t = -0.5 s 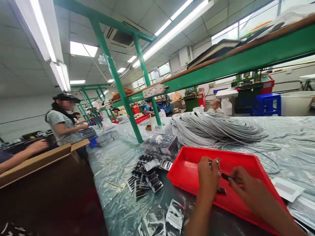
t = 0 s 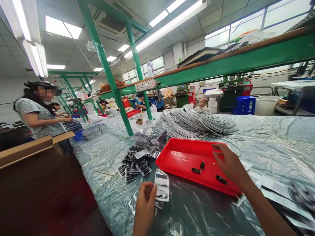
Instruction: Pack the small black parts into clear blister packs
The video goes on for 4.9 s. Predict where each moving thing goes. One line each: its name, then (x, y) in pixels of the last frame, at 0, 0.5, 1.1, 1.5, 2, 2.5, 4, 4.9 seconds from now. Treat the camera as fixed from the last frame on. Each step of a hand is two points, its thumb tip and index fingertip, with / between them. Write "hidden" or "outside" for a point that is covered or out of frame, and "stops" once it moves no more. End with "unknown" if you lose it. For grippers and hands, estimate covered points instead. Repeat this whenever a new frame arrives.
clear blister pack with white card: (162, 186) (149, 181) stops
clear blister pack with white card: hidden (270, 193) (203, 199) (203, 231) outside outside outside outside
thin wooden stick: hidden outside outside outside (246, 209) (213, 200) (222, 203) (228, 196)
left hand: (156, 182)/(155, 184) (176, 227)/(175, 213) (195, 195)/(200, 200) (188, 229)/(185, 218) outside outside/(198, 234) outside/(204, 234) outside/(209, 225)
right hand: (213, 150)/(210, 146) (272, 199)/(264, 195) (210, 211)/(198, 201) outside/(235, 232) (226, 224)/outside (194, 209)/(205, 234) (202, 208)/(213, 235) (207, 201)/(218, 223)

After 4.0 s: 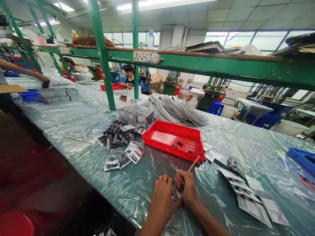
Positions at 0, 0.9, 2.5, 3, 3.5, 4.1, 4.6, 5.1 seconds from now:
clear blister pack with white card: (176, 192) (181, 191) (180, 137) (179, 141) (178, 141) (176, 143) (178, 141) (175, 136)
thin wooden stick: (191, 168) (196, 164) hidden hidden hidden hidden hidden hidden
left hand: (179, 196)/(175, 186) (183, 194)/(179, 181) (180, 132)/(180, 132) (181, 135)/(182, 136) (180, 136)/(181, 135) (178, 134)/(179, 136) (179, 132)/(178, 135) (176, 126)/(175, 131)
right hand: (179, 169)/(183, 184) (183, 164)/(187, 178) unknown

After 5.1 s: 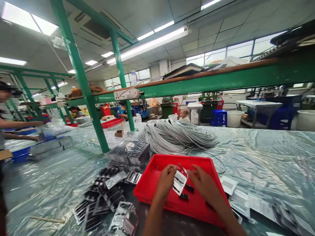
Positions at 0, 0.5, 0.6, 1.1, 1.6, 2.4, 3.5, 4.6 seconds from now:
clear blister pack with white card: (179, 180) (185, 175) (185, 175) (184, 180) (183, 180) (183, 177) (190, 174) (186, 176)
left hand: (177, 165)/(177, 171) (182, 171)/(183, 176) (183, 171)/(184, 176) (184, 172)/(187, 175) (184, 171)/(185, 177) (184, 171)/(185, 173) (185, 173)/(185, 179) (183, 169)/(185, 169)

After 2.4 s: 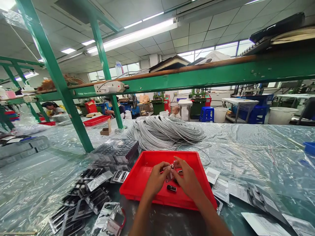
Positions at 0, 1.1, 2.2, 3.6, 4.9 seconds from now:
clear blister pack with white card: (170, 173) (177, 170) (174, 172) (174, 177) (176, 166)
right hand: (173, 170)/(171, 161) (179, 164)/(179, 171) (177, 163)/(174, 166) (175, 169)/(172, 167) (180, 161)/(177, 164)

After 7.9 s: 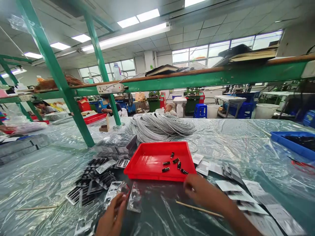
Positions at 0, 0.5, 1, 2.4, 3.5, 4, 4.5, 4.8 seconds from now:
clear blister pack with white card: hidden (223, 186) outside outside outside outside outside (185, 233)
thin wooden stick: (198, 208) hidden hidden (196, 223) (210, 228) (207, 198) (221, 222) (216, 223)
right hand: (190, 187)/(185, 187) (226, 188)/(227, 187) outside (178, 221)/outside (189, 223)/outside (191, 195)/(199, 213) (203, 215)/outside (204, 219)/(204, 208)

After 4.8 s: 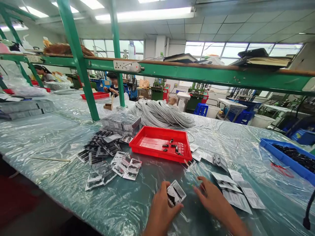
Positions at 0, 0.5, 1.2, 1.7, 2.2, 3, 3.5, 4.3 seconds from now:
clear blister pack with white card: (176, 193) (161, 149) (165, 142) (168, 137) (166, 136) (168, 138) stops
thin wooden stick: (202, 187) (196, 167) stops
left hand: (180, 206)/(173, 188) (161, 141)/(163, 144) (168, 134)/(167, 140) (168, 133)/(168, 137) (166, 130)/(165, 137) (165, 137)/(166, 138) stops
right hand: (193, 185)/(194, 179) (165, 140)/(164, 149) (172, 135)/(171, 141) (171, 133)/(170, 136) (169, 133)/(169, 134) stops

